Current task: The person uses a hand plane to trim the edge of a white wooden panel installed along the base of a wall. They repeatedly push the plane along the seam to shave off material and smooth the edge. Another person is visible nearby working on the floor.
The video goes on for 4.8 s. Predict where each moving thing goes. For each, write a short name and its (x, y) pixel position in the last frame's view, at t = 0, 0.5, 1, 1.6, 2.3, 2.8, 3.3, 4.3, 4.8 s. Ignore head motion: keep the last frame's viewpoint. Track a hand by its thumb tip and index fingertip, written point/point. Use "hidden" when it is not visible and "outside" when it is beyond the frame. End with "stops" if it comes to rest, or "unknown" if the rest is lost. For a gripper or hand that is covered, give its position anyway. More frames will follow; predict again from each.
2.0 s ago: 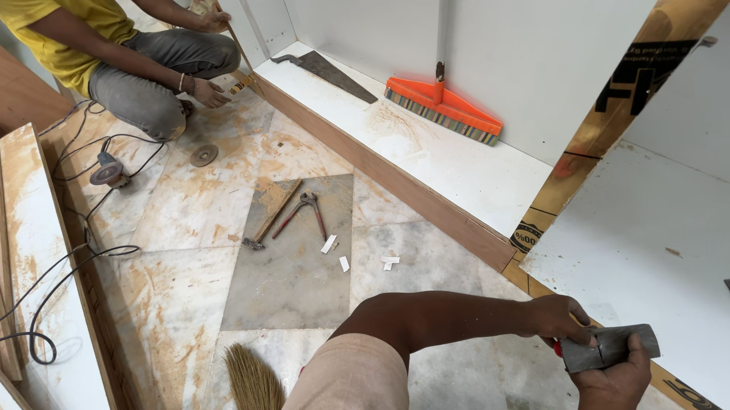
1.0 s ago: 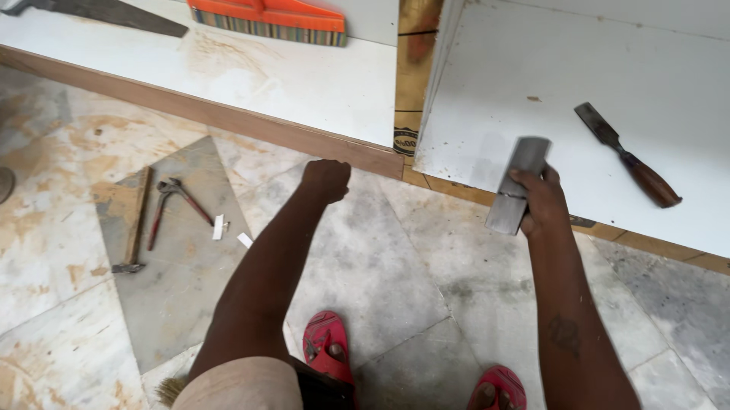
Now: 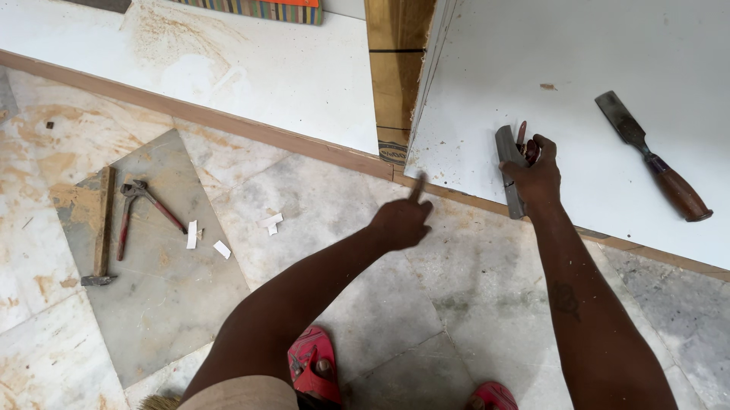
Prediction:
metal hand plane with red handles: (512, 169) (515, 169) (508, 169) (486, 189) stops
long white and brown laminated board: (200, 114) (200, 114) (200, 114) (200, 114) (183, 109) (181, 113) (180, 112) (154, 135) (176, 157)
left hand: (424, 232)/(418, 217) (421, 225)/(418, 210) (411, 216)/(403, 206) (394, 181)/(372, 162) (354, 167)/(361, 154) (353, 167)/(361, 154) (362, 165)/(366, 154) (412, 192)/(416, 194) (374, 173)/(378, 163)
right hand: (501, 165)/(537, 139) (502, 167)/(539, 140) (495, 185)/(499, 156) (430, 239)/(432, 215) (431, 239)/(433, 216) (430, 240)/(432, 217) (428, 240)/(430, 217) (419, 216)/(422, 202) (431, 229)/(436, 206)

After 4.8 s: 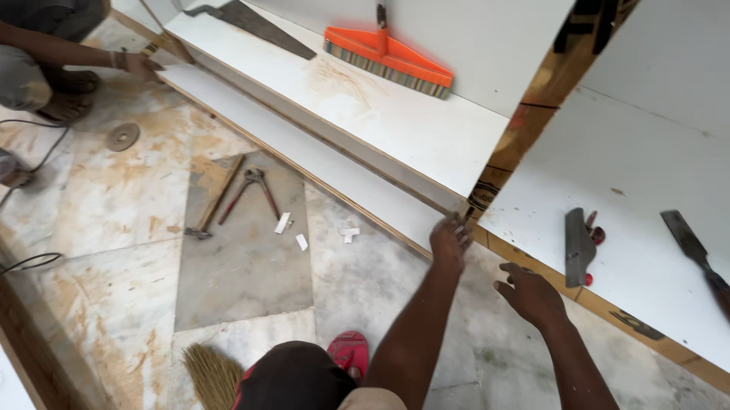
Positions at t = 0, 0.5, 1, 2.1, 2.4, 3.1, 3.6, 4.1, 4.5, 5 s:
long white and brown laminated board: (308, 156) (301, 158) (300, 164) (247, 133) stops
left hand: (454, 222)/(459, 215) (462, 215)/(465, 203) (470, 223)/(464, 203) (495, 256)/(491, 250) (501, 230)/(496, 235) (564, 94)/(519, 47) (557, 83)/(524, 63) (570, 84)/(528, 44) (585, 105)/(536, 67) (591, 97)/(540, 58)
right hand: (495, 284)/(504, 267) (493, 283)/(502, 268) (490, 286)/(496, 269) (497, 265)/(501, 254) (506, 246)/(508, 234) (517, 203)/(530, 188) (515, 179)/(515, 169) (497, 226)/(492, 206) (478, 249)/(474, 232) (456, 265)/(455, 243)

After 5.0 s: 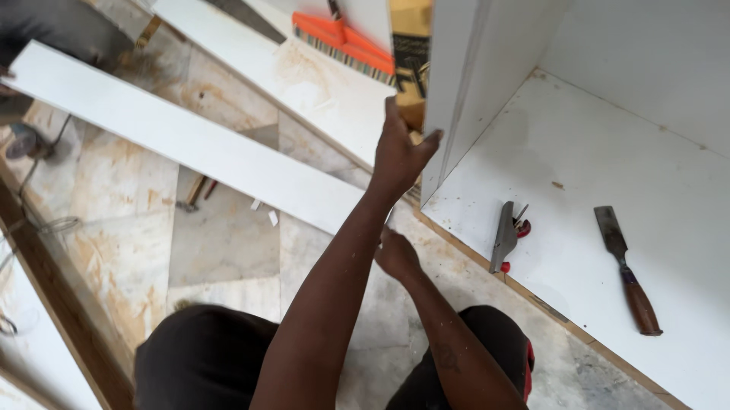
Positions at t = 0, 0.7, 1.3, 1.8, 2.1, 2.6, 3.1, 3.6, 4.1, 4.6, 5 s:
metal hand plane with red handles: (505, 236) (505, 236) (505, 236) (505, 236) (505, 236) (505, 236) (505, 236) (505, 236) (505, 236) (505, 236) (489, 206)
left hand: (442, 134)/(408, 97) (417, 212)/(410, 204) (427, 218)/(425, 209) (443, 218)/(438, 202) (429, 214)/(427, 201) (424, 214)/(426, 214) (430, 252)/(426, 251) (417, 250)/(415, 252) (373, 162)/(347, 157) (484, 254)/(475, 227) (442, 229)/(429, 221)
right hand: (371, 245)/(378, 227) (395, 122)/(471, 65) (428, 126)/(497, 105) (431, 126)/(514, 107) (421, 127)/(507, 107) (376, 119)/(445, 60) (375, 102)/(456, 43) (381, 96)/(468, 39) (431, 142)/(449, 124) (425, 225)/(427, 227) (467, 216)/(493, 185)

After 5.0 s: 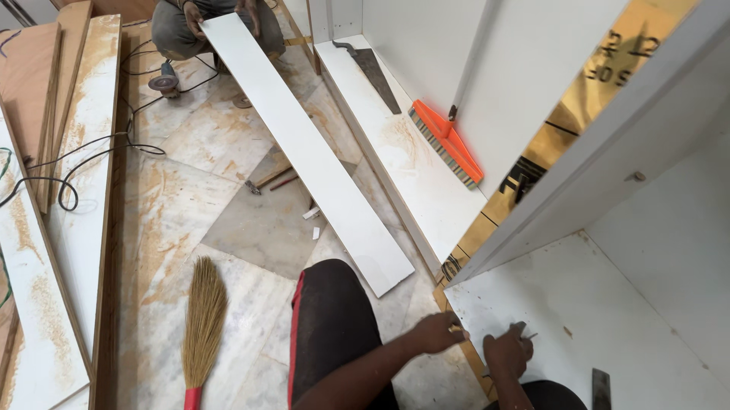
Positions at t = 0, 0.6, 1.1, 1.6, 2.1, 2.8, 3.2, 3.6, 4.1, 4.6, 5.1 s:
metal hand plane with red handles: (513, 339) (510, 329) (485, 339) (491, 375) (469, 334) (475, 335) (475, 329) (479, 320) (474, 309) (468, 312) (456, 314)
left hand: (468, 338)/(456, 327) (444, 325)/(436, 323) (447, 342)/(446, 321) (459, 384)/(459, 357) (465, 372)/(458, 382) (483, 366)/(471, 369) (482, 356)/(478, 351) (487, 340)/(483, 340) (494, 319)/(495, 317) (493, 324)/(490, 314) (482, 329)/(479, 320)
right hand: (489, 339)/(521, 323) (488, 337)/(513, 326) (490, 329)/(493, 327) (501, 349)/(483, 351) (456, 347)/(463, 348) (493, 335)/(492, 331) (499, 326)/(494, 328) (509, 317)/(499, 324) (507, 296)/(491, 309) (483, 320)/(495, 312) (463, 322)/(477, 311)

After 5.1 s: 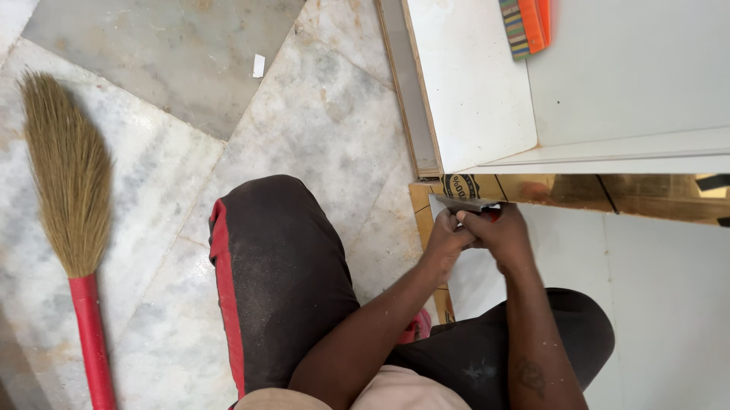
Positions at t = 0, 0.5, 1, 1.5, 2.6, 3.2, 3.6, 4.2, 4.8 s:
metal hand plane with red handles: (467, 206) (456, 186) (459, 182) (468, 186) (489, 222) (498, 217) (503, 215) (492, 204) (500, 193)
left hand: (480, 225)/(468, 207) (452, 191)/(465, 192) (462, 187)/(468, 185) (470, 200)/(473, 196) (485, 235)/(479, 229) (514, 224)/(507, 219) (521, 215)/(518, 212) (516, 205)/(508, 203) (538, 189)/(532, 186)
right hand: (463, 213)/(476, 199) (462, 192)/(466, 187) (469, 190)/(470, 185) (479, 195)/(481, 189) (493, 222)/(487, 221) (496, 207)/(480, 203) (506, 202)/(490, 188) (486, 192)/(479, 191) (490, 181)/(483, 180)

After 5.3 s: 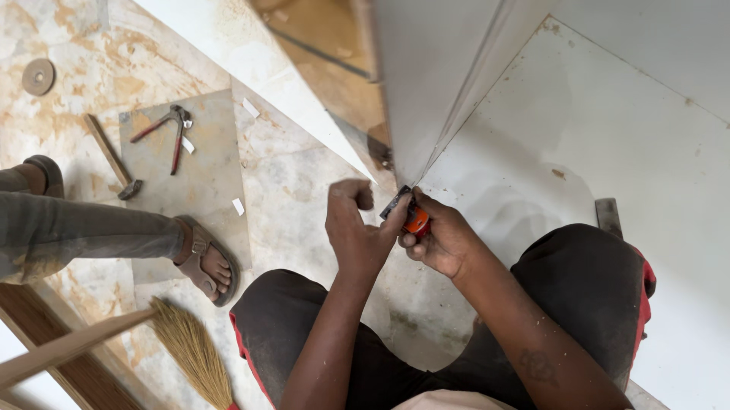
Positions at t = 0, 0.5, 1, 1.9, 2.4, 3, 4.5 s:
metal hand plane with red handles: (406, 211) (408, 207) (420, 198) (425, 182) (420, 151) (426, 149) (427, 167)
left hand: (405, 199)/(367, 186) (410, 187)/(370, 147) (420, 177)/(338, 116) (426, 165)/(313, 115) (424, 142)/(302, 100) (433, 146)/(279, 118) (438, 173)/(314, 93)
right hand: (420, 189)/(407, 209) (421, 183)/(400, 208) (456, 186)/(426, 189) (401, 206)/(438, 177) (403, 184)/(435, 158) (425, 183)/(447, 159) (419, 194)/(435, 168)

